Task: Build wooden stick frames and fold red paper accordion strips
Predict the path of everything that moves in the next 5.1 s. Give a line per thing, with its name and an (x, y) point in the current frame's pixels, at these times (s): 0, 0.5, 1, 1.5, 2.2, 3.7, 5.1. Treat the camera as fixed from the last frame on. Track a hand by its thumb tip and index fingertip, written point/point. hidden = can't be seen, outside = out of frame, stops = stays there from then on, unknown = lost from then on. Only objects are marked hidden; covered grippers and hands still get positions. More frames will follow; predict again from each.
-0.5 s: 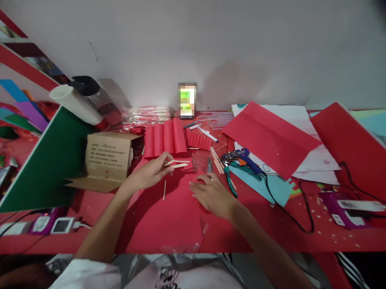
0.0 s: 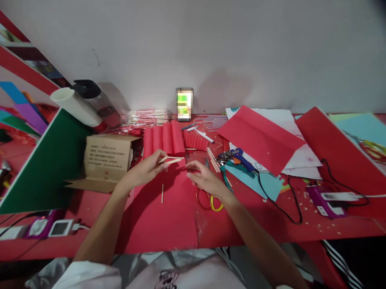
large red paper sheet: (162, 210) (158, 212) (185, 217) (246, 209) (299, 147) (273, 149) (273, 149)
bunch of wooden sticks: (172, 161) (170, 160) (171, 159) (174, 163) (178, 168) (178, 167) (174, 168)
left hand: (169, 164)/(165, 164) (168, 163)/(165, 163) (169, 164)/(166, 163) (172, 167)/(168, 167) (177, 172)/(173, 172) (173, 163)/(176, 164) (160, 178)/(167, 168)
right hand: (186, 174)/(185, 169) (177, 176)/(176, 174) (195, 173)/(191, 172) (253, 175)/(254, 181) (305, 111)/(305, 122) (188, 172)/(185, 171) (184, 175)/(181, 175)

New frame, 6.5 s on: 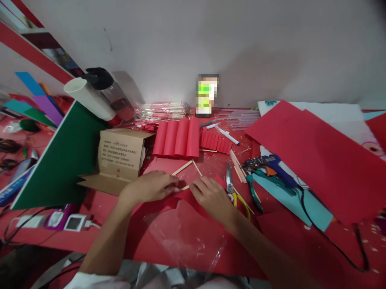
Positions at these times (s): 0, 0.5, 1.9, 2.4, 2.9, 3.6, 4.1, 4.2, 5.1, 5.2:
bunch of wooden sticks: (187, 174) (191, 172) (193, 174) (194, 174) (190, 168) (193, 169) (192, 174) (192, 174) (189, 169) (189, 169)
left hand: (175, 189)/(174, 194) (187, 184)/(186, 183) (186, 166)/(189, 165) (189, 166)/(192, 163) (195, 180)/(194, 180) (195, 177)/(193, 174) (189, 170)/(196, 165) (189, 169)/(196, 164) (197, 212)/(202, 191) (199, 213)/(204, 190)
right hand: (196, 189)/(192, 188) (199, 198)/(191, 188) (199, 165)/(202, 169) (201, 169)/(204, 173) (201, 169)/(204, 173) (200, 169)/(202, 172) (200, 167)/(202, 170) (200, 167)/(201, 170) (230, 183)/(229, 180) (228, 198)/(223, 184)

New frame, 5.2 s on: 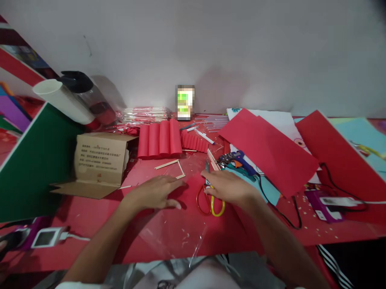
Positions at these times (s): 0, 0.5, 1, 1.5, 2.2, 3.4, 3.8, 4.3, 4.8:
notched red paper offcut: (190, 199) (189, 197) (174, 197) (184, 188) (202, 176) (183, 186) (189, 180) (190, 194) (195, 177)
long red paper strip: hidden hidden (136, 209) (153, 196) hidden (168, 177) (141, 160) (161, 173) (154, 147)
left hand: (183, 206)/(186, 185) (187, 191)/(193, 188) (154, 187)/(155, 180) (165, 179)/(167, 166) (174, 208)/(186, 165) (166, 212)/(185, 178) (170, 170)/(172, 157) (182, 181)/(179, 170) (169, 161)/(165, 169)
right hand: (207, 189)/(203, 178) (208, 195)/(204, 176) (206, 190)/(203, 173) (186, 192)/(179, 178) (210, 186)/(203, 172) (211, 196)/(204, 187) (191, 184)/(186, 172) (184, 187)/(178, 174) (199, 171)/(195, 162)

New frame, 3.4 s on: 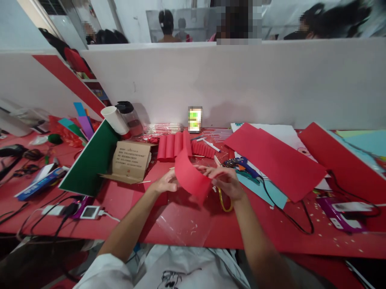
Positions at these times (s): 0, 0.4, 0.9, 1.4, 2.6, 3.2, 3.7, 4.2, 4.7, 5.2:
notched red paper offcut: (193, 178) (198, 175) (198, 187) (203, 174) (267, 227) stops
long red paper strip: (182, 165) (164, 153) (176, 164) (172, 146) (176, 181) (199, 196) (193, 201) (192, 202) stops
left hand: (180, 188)/(194, 171) (184, 161)/(185, 156) (192, 172)/(190, 166) (183, 157)/(179, 165) (185, 166)/(182, 157) (188, 168)/(189, 166) (187, 162)/(187, 166) (188, 165)/(188, 162) stops
right hand: (213, 180)/(209, 178) (199, 173)/(196, 167) (194, 176)/(189, 168) (205, 165)/(203, 160) (246, 140)/(247, 131) (190, 171)/(190, 164) (193, 167)/(190, 165) (194, 166)/(188, 163) (190, 167)/(188, 162) (191, 165)/(189, 163)

